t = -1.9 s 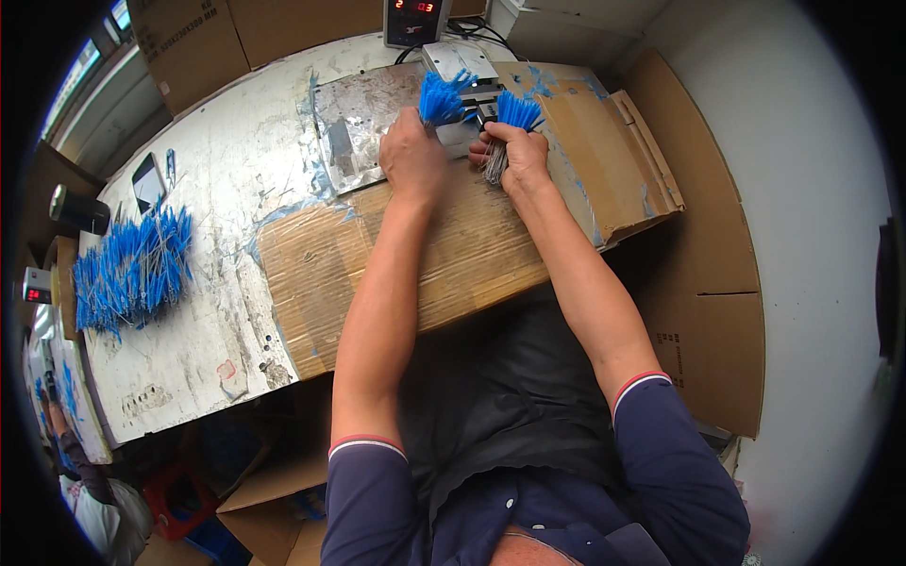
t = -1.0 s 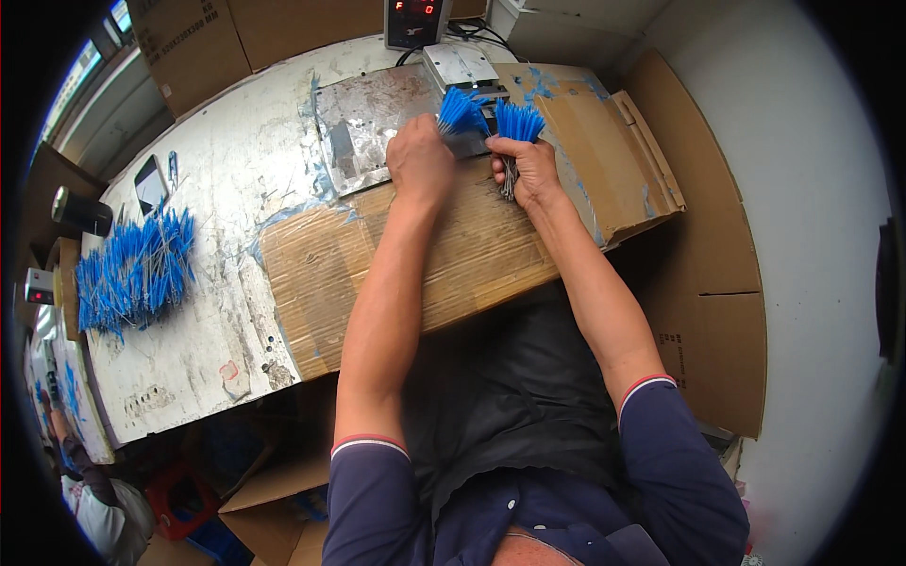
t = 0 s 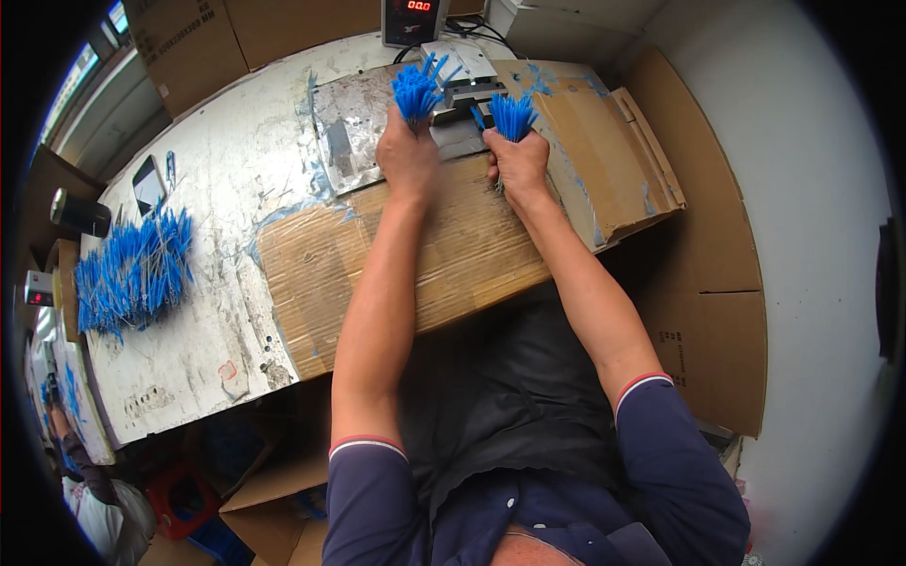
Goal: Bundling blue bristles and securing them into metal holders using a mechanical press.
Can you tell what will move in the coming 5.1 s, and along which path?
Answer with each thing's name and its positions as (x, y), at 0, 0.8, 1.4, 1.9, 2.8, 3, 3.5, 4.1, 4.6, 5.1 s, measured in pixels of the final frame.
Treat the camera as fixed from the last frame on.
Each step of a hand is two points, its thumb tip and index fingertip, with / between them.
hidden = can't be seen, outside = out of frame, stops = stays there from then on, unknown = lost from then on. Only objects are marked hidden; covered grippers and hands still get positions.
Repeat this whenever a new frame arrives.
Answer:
splayed bundle of blue bristle brushes on wire stems: (416, 96) (441, 99) (452, 108) (431, 97) (451, 107) (451, 108) (430, 97) (449, 104) (454, 110) (431, 97)
left hand: (426, 116)/(413, 109) (431, 123)/(423, 115) (429, 132)/(431, 123) (417, 123)/(414, 118) (431, 130)/(428, 121) (431, 132)/(429, 122) (420, 122)/(413, 120) (431, 127)/(424, 122) (431, 133)/(430, 122) (414, 127)/(413, 122)

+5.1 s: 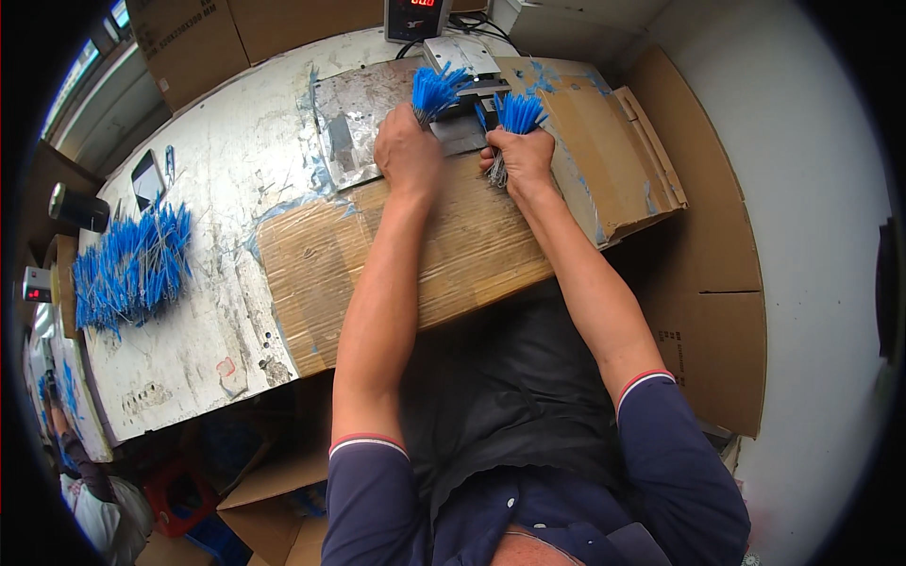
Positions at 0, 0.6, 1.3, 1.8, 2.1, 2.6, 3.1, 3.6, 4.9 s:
splayed bundle of blue bristle brushes on wire stems: (433, 93) (452, 101) (461, 106) (430, 93) (431, 92) (454, 100) (453, 101) (434, 89) (416, 88)
compact bundle of blue bristle brushes on wire stems: (517, 123) (516, 122) (525, 128) (514, 120) (511, 117) (517, 125) (519, 125) (496, 129) (504, 121)
left hand: (416, 123)/(415, 118) (437, 125)/(428, 117) (434, 131)/(435, 125) (422, 120)/(415, 118) (423, 115)/(414, 113) (434, 130)/(432, 121) (432, 128)/(432, 123) (436, 114)/(427, 104) (422, 113)/(412, 103)

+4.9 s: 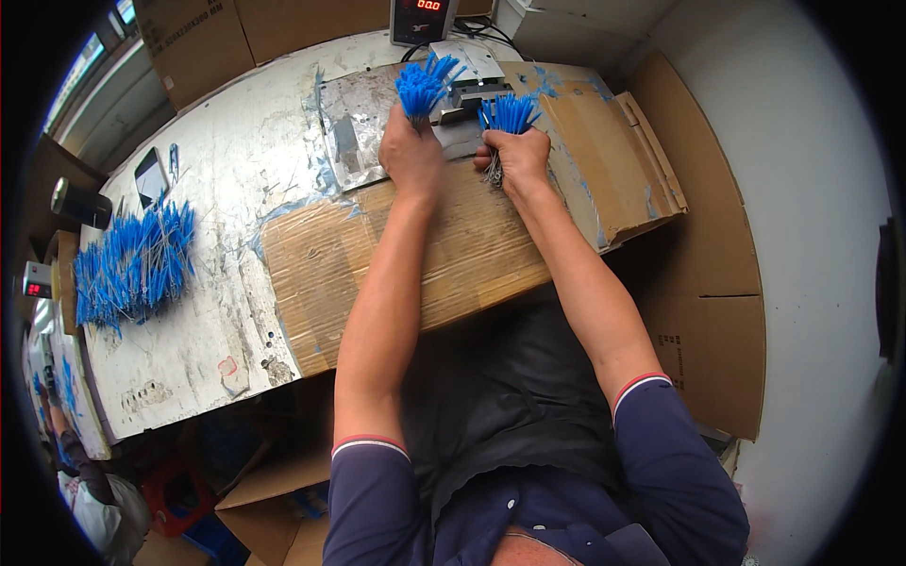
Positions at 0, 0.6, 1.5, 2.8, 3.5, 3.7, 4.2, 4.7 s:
splayed bundle of blue bristle brushes on wire stems: (420, 91) (453, 99) (448, 101) (460, 107) (421, 90) (411, 90) (416, 89) (424, 91)
compact bundle of blue bristle brushes on wire stems: (507, 125) (513, 125) (515, 125) (523, 129) (532, 128) (519, 126) stops
left hand: (426, 115)/(416, 106) (440, 123)/(430, 118) (424, 129)/(423, 124) (436, 135)/(435, 123) (431, 108)/(423, 98) (426, 104)/(421, 104) (433, 114)/(424, 103) (422, 114)/(416, 111)

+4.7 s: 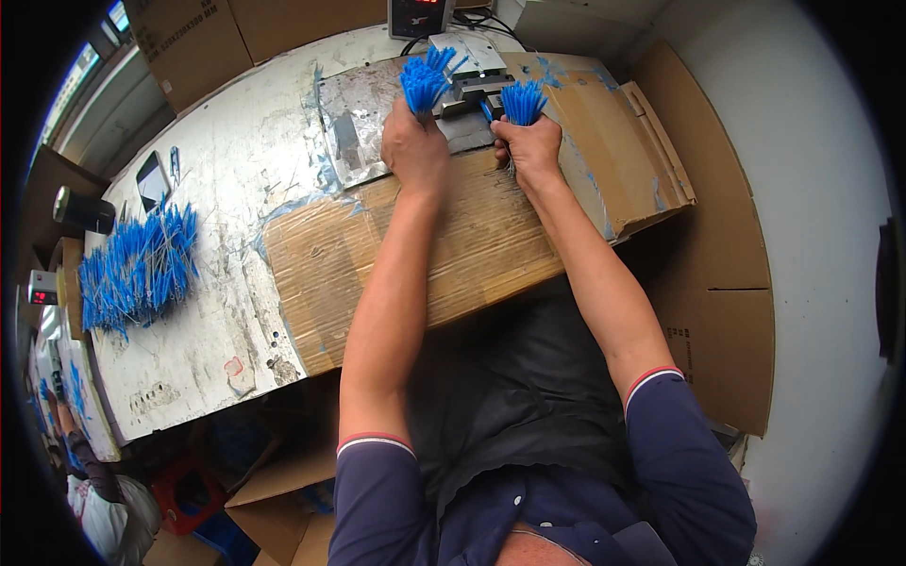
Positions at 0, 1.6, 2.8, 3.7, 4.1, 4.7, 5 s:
splayed bundle of blue bristle brushes on wire stems: (425, 85) (465, 91) (426, 85) (458, 94) (466, 102) (441, 88) (451, 87)
compact bundle of blue bristle brushes on wire stems: (521, 115) (495, 130) (522, 114) (522, 120) (530, 123) (502, 125) (516, 128)
left hand: (424, 108)/(417, 106) (459, 115)/(454, 99) (429, 109)/(420, 103) (438, 122)/(433, 117) (440, 123)/(439, 116) (456, 106)/(450, 102) (456, 113)/(456, 106)
right hand: (492, 123)/(502, 122) (474, 151)/(479, 141) (494, 125)/(498, 129) (499, 125)/(500, 128) (503, 127)/(505, 128) (481, 138)/(482, 136) (489, 136)/(493, 130)

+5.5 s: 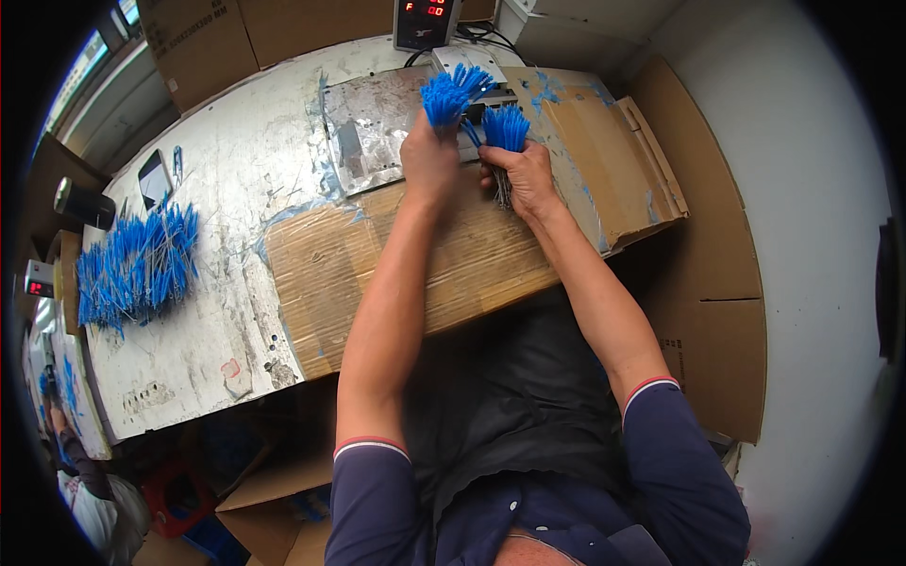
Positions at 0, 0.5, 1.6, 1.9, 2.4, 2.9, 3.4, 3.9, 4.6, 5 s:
splayed bundle of blue bristle brushes on wire stems: (446, 98) (441, 99) (445, 99) (458, 104) (466, 111) (430, 101) (457, 108) (458, 109) (429, 97) (452, 102)
compact bundle of blue bristle brushes on wire stems: (505, 139) (500, 143) (516, 128) (524, 132) (522, 130) (511, 120) (520, 130) (525, 136) (517, 122) (517, 125)
left hand: (452, 120)/(448, 112) (450, 125)/(445, 106) (433, 125)/(429, 121) (443, 128)/(433, 124) (441, 135)/(440, 129) (421, 130)/(418, 124) (440, 134)/(434, 130) (437, 136)/(435, 132) (423, 127)/(419, 122) (442, 128)/(433, 123)
right hand: (482, 149)/(485, 146) (476, 154)/(483, 148) (492, 134)/(498, 134) (497, 136)/(504, 135) (491, 143)/(499, 147) (486, 135)/(493, 137) (497, 135)/(501, 132) (500, 141)/(505, 141) (488, 131)/(494, 131) (495, 131)/(497, 130)

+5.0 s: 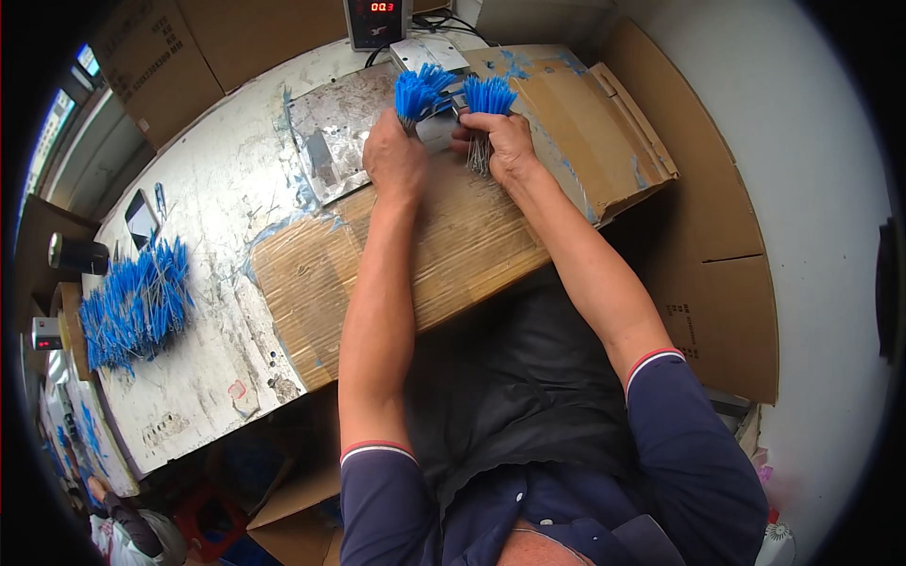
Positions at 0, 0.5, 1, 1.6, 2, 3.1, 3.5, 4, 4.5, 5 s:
splayed bundle of blue bristle brushes on wire stems: (416, 95) (421, 96) (412, 92) (390, 92) (410, 91) (397, 94) (408, 93) (421, 95) (414, 94) (403, 92)
left hand: (410, 122)/(401, 118) (411, 123)/(405, 119) (407, 122)/(399, 114) (400, 116)/(390, 111) (406, 121)/(396, 118) (389, 129)/(387, 123) (397, 124)/(396, 119) stops

